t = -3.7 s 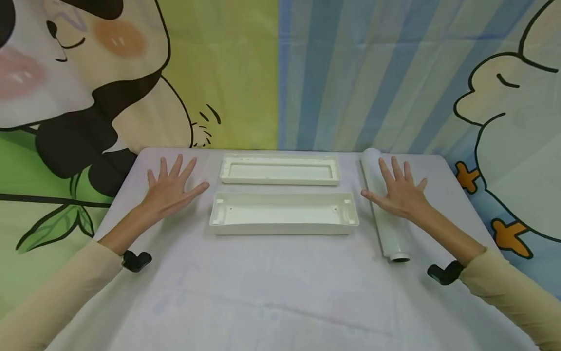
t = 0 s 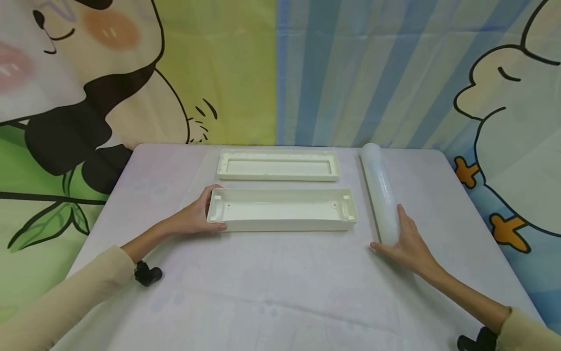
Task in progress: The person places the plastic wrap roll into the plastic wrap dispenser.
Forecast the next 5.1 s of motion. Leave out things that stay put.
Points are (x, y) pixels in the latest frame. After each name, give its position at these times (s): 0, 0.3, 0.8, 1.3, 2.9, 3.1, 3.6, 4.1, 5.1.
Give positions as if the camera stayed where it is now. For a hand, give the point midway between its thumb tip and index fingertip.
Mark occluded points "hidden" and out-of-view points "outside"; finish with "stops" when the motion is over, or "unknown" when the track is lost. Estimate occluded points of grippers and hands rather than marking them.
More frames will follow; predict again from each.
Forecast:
plastic wrap roll: (381, 193) (381, 192) (383, 192) (397, 189) (425, 175) (399, 185) (325, 197) (296, 200) (283, 199)
right hand: (385, 226) (389, 224) (392, 224) (415, 215) (490, 185) (468, 186) (384, 187) (349, 187) (327, 186)

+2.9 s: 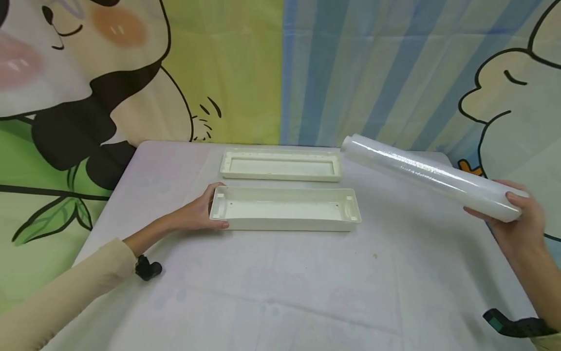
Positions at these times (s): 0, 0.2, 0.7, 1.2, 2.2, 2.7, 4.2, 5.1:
plastic wrap roll: (430, 176) (403, 186) (328, 197) (299, 199) (286, 199) (287, 202) (285, 206) (285, 206)
right hand: (495, 188) (473, 189) (388, 189) (353, 187) (330, 186) (329, 197) (330, 198) (336, 163)

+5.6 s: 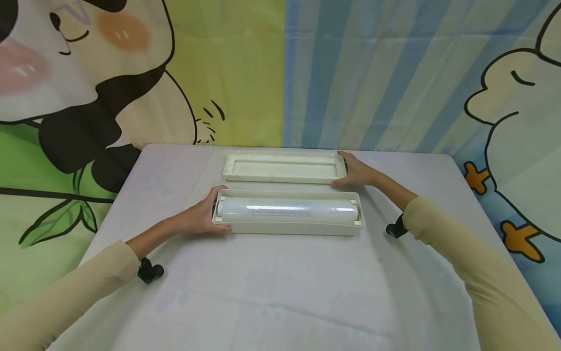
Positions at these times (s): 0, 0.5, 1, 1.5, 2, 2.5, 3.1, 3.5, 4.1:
white dispenser lid: (285, 169) (288, 167) (294, 162) (295, 173) (291, 176) (297, 174) stops
left hand: (227, 209) (227, 210) (227, 210) (225, 209) (223, 171) (229, 172) (233, 165) (233, 153) (228, 167)
right hand: (335, 167) (338, 166) (351, 167) (356, 177) (354, 179) (361, 158) (365, 163) (367, 157) unknown

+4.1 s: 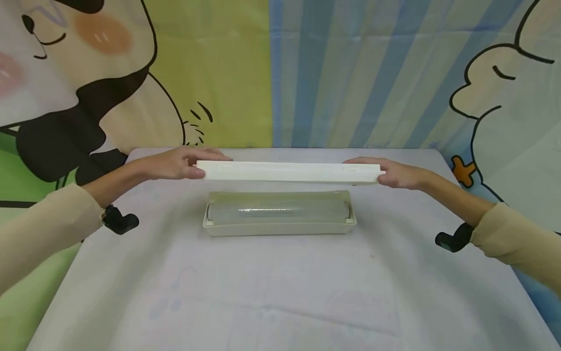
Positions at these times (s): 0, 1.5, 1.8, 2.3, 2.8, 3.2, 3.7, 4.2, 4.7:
white dispenser lid: (288, 172) (281, 209) (281, 208) stops
left hand: (216, 169) (218, 215) (218, 214) (219, 211) stops

